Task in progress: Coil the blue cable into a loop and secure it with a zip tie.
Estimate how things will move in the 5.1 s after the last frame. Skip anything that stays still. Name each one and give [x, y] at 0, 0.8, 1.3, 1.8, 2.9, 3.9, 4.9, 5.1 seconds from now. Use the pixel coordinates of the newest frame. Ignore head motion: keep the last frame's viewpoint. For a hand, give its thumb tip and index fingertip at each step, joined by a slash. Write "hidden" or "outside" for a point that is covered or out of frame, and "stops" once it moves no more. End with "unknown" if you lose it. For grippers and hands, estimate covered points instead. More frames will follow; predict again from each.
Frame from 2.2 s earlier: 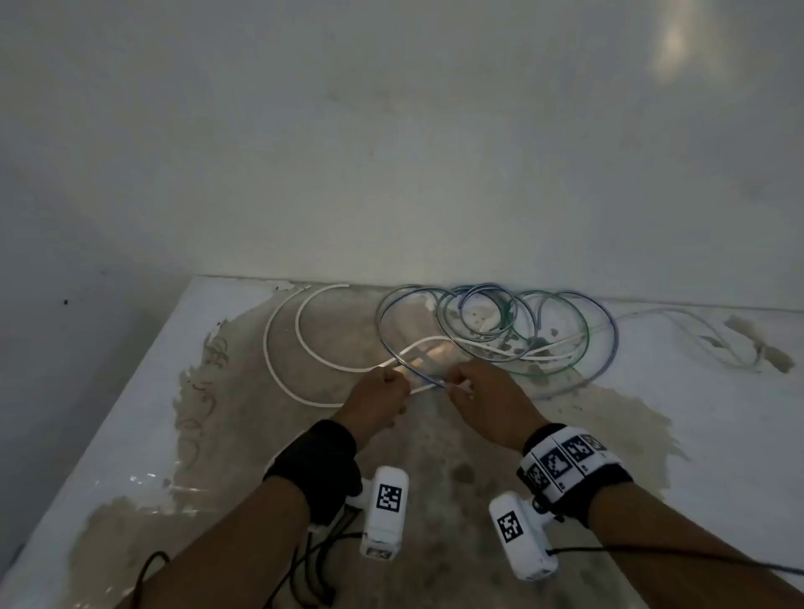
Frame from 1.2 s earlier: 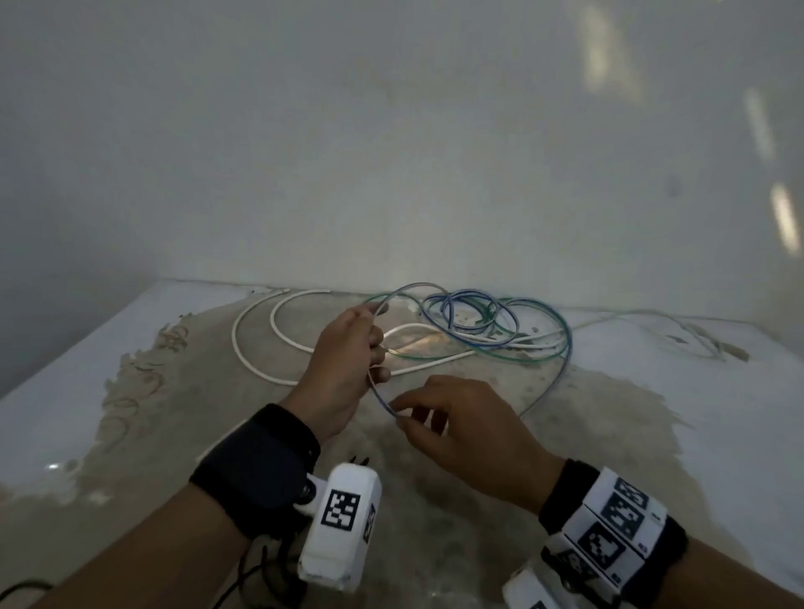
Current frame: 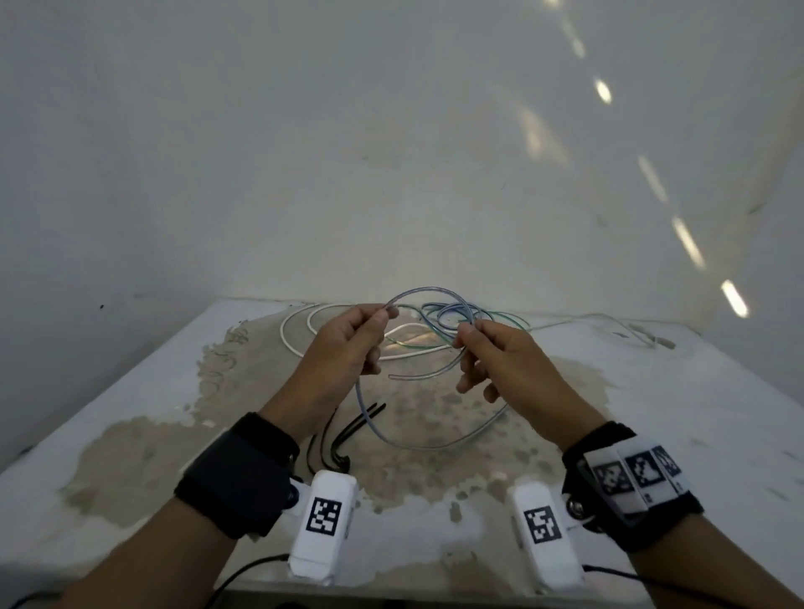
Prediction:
blue cable: [433, 358] [435, 375] [434, 398] [437, 401] [442, 406] [425, 336] [441, 344] [449, 345]
left hand: [380, 315]/[399, 316] [384, 362]/[405, 371] [391, 370]/[405, 378] [401, 374]/[407, 382] [412, 378]/[426, 396] [380, 324]/[393, 325] [392, 320]/[403, 321] [400, 322]/[412, 324]
right hand: [464, 326]/[456, 351] [448, 383]/[436, 392] [428, 367]/[413, 370] [414, 377]/[411, 375] [438, 367]/[431, 363] [457, 361]/[437, 377] [479, 392]/[458, 392] [488, 385]/[468, 385]

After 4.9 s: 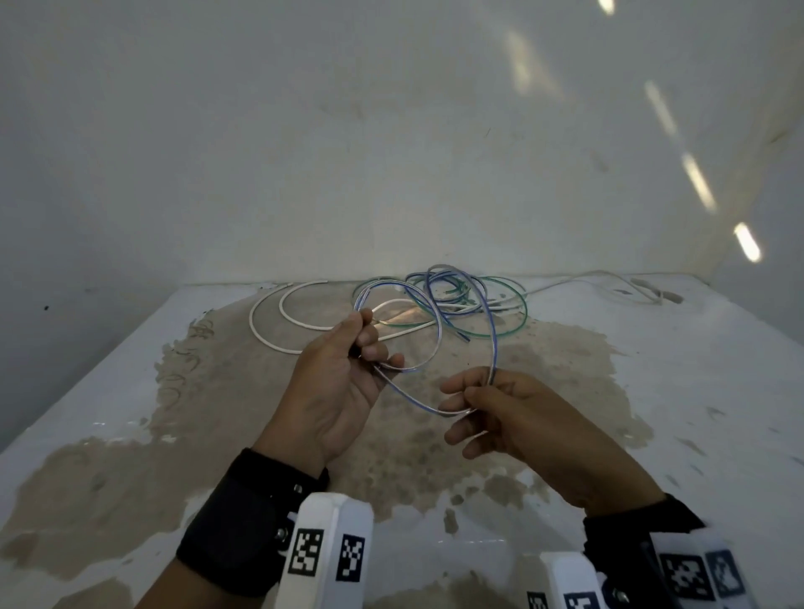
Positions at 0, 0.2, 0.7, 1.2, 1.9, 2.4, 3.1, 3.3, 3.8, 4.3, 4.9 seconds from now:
blue cable: [421, 337] [431, 336] [431, 346] [419, 362] [426, 374] [441, 380] [463, 366] [470, 368] [472, 373] [408, 286] [426, 308]
left hand: [360, 311]/[373, 313] [370, 313]/[384, 315] [387, 320]/[406, 334] [388, 324]/[399, 346] [410, 332]/[413, 361] [426, 327]/[419, 296] [441, 318]/[458, 309] [450, 330]/[465, 323] [449, 328]/[457, 329] [377, 282]/[389, 281] [383, 315]/[397, 308]
right hand: [470, 389]/[445, 393] [480, 381]/[456, 382] [466, 348]/[442, 341] [451, 363]/[424, 361] [446, 334]/[421, 347] [448, 322]/[450, 361] [477, 293]/[475, 333] [477, 296]/[473, 332] [470, 298]/[457, 314] [487, 320]/[463, 357] [474, 332]/[450, 340]

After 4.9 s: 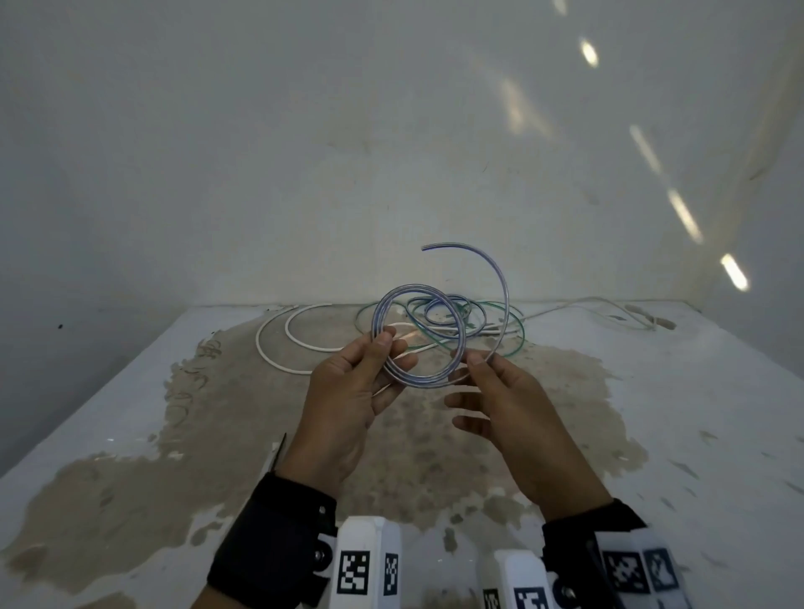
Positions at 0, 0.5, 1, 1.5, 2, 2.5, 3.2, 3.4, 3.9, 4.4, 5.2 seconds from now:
blue cable: [427, 330] [422, 345] [402, 324] [392, 335] [403, 359] [415, 384] [424, 374] [390, 327] [381, 333] [427, 392] [425, 415]
left hand: [387, 337]/[400, 330] [378, 345]/[391, 340] [354, 336]/[364, 331] [344, 354]/[355, 345] [368, 358]/[381, 354] [378, 371]/[393, 373] [380, 369]/[397, 367] [344, 342]/[356, 337] [337, 341]/[346, 335] [394, 389]/[406, 383] [405, 386]/[411, 397]
right hand: [472, 354]/[449, 361] [460, 373]/[436, 369] [482, 403]/[453, 414] [462, 374]/[439, 374] [449, 361]/[424, 354] [454, 381]/[436, 403] [484, 373]/[454, 378] [488, 374]/[461, 385] [503, 379]/[473, 386] [480, 330]/[446, 340] [450, 378]/[429, 391]

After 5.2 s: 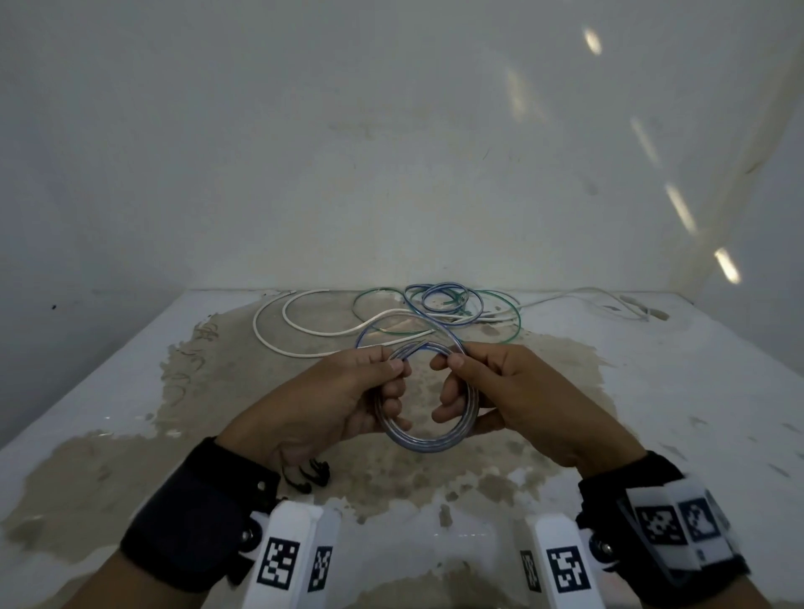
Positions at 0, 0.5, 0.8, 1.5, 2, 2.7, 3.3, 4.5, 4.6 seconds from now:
blue cable: [425, 392] [425, 382] [423, 400] [428, 399] [445, 387] [446, 376] [427, 362] [412, 343] [415, 345]
left hand: [405, 364]/[412, 374] [410, 342]/[412, 364] [420, 353]/[420, 379] [412, 332]/[423, 378] [385, 335]/[400, 344] [416, 359]/[420, 359] [395, 356]/[405, 353] [384, 338]/[390, 333] [385, 339]/[392, 333]
right hand: [450, 356]/[429, 369] [452, 351]/[430, 365] [444, 371]/[421, 384] [438, 352]/[446, 393] [466, 337]/[467, 378] [468, 326]/[460, 363] [461, 355]/[443, 370] [432, 364]/[431, 360] [433, 365]/[434, 362]

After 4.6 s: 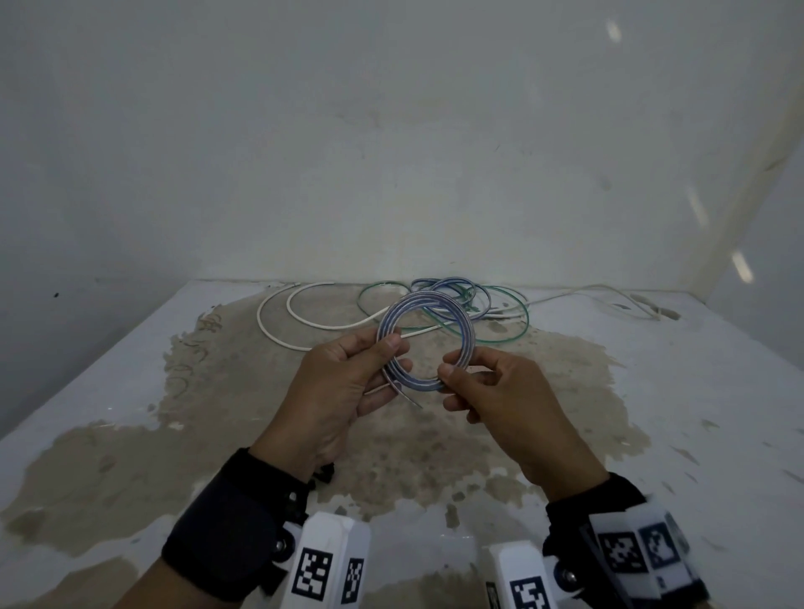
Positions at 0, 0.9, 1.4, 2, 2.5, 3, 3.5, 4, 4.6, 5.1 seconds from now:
blue cable: [425, 342] [410, 311] [423, 319] [424, 320] [411, 415] [416, 406] [398, 409] [337, 400] [283, 395] [306, 382]
black zip tie: [333, 431] [333, 431] [333, 431] [333, 431] [333, 431] [333, 431] [333, 431] [333, 431] [329, 434] [386, 373]
left hand: [394, 335]/[401, 329] [384, 322]/[393, 320] [415, 345]/[428, 341] [421, 353]/[425, 345] [457, 360]/[427, 375] [419, 336]/[424, 353] [396, 337]/[397, 361] [332, 330]/[337, 352] [268, 336]/[274, 350] [290, 326]/[294, 337]
right hand: [443, 363]/[444, 360] [412, 368]/[411, 363] [451, 343]/[434, 344] [458, 337]/[442, 342] [438, 385]/[441, 403] [438, 381]/[430, 394] [413, 378]/[407, 390] [350, 369]/[343, 376] [355, 418]/[351, 413] [419, 352]/[421, 361]

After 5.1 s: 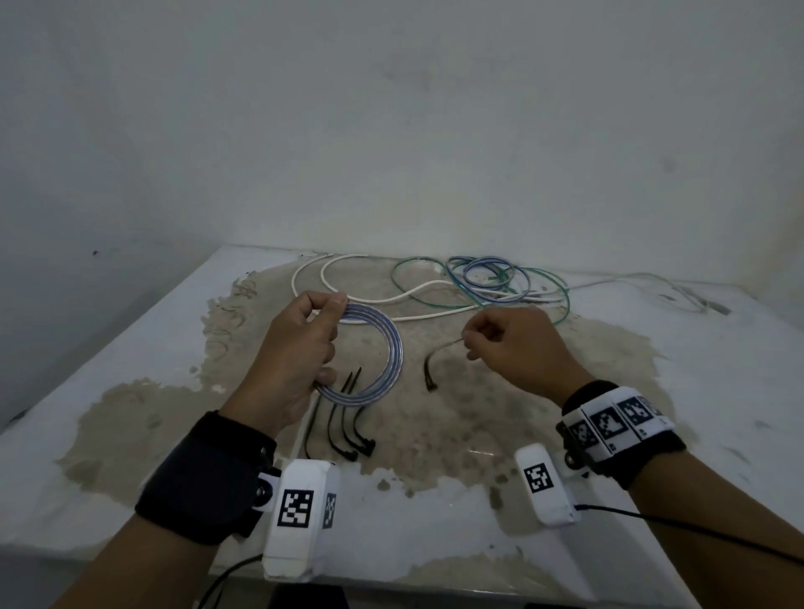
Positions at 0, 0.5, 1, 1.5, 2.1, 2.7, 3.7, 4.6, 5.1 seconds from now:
blue cable: [357, 354] [437, 363] [462, 368] [468, 363] [487, 376] [482, 379] [483, 391] [477, 414] [478, 407]
black zip tie: [438, 350] [528, 307] [478, 329] [467, 327] [487, 331] [495, 338] [493, 351] [510, 335] [504, 315]
left hand: [342, 297]/[347, 308] [422, 302]/[430, 316] [443, 311]/[452, 318] [458, 300]/[480, 305] [477, 302]/[502, 300] [483, 315]/[504, 309] [479, 318]/[503, 319] [498, 345]/[508, 352] [480, 329]/[494, 338]
right hand: [469, 331]/[470, 341] [540, 291]/[540, 277] [504, 357]/[503, 347] [499, 347]/[485, 332] [498, 315]/[497, 295] [502, 320]/[492, 299] [503, 319]/[503, 331] [520, 283]/[524, 292] [498, 316]/[493, 317]

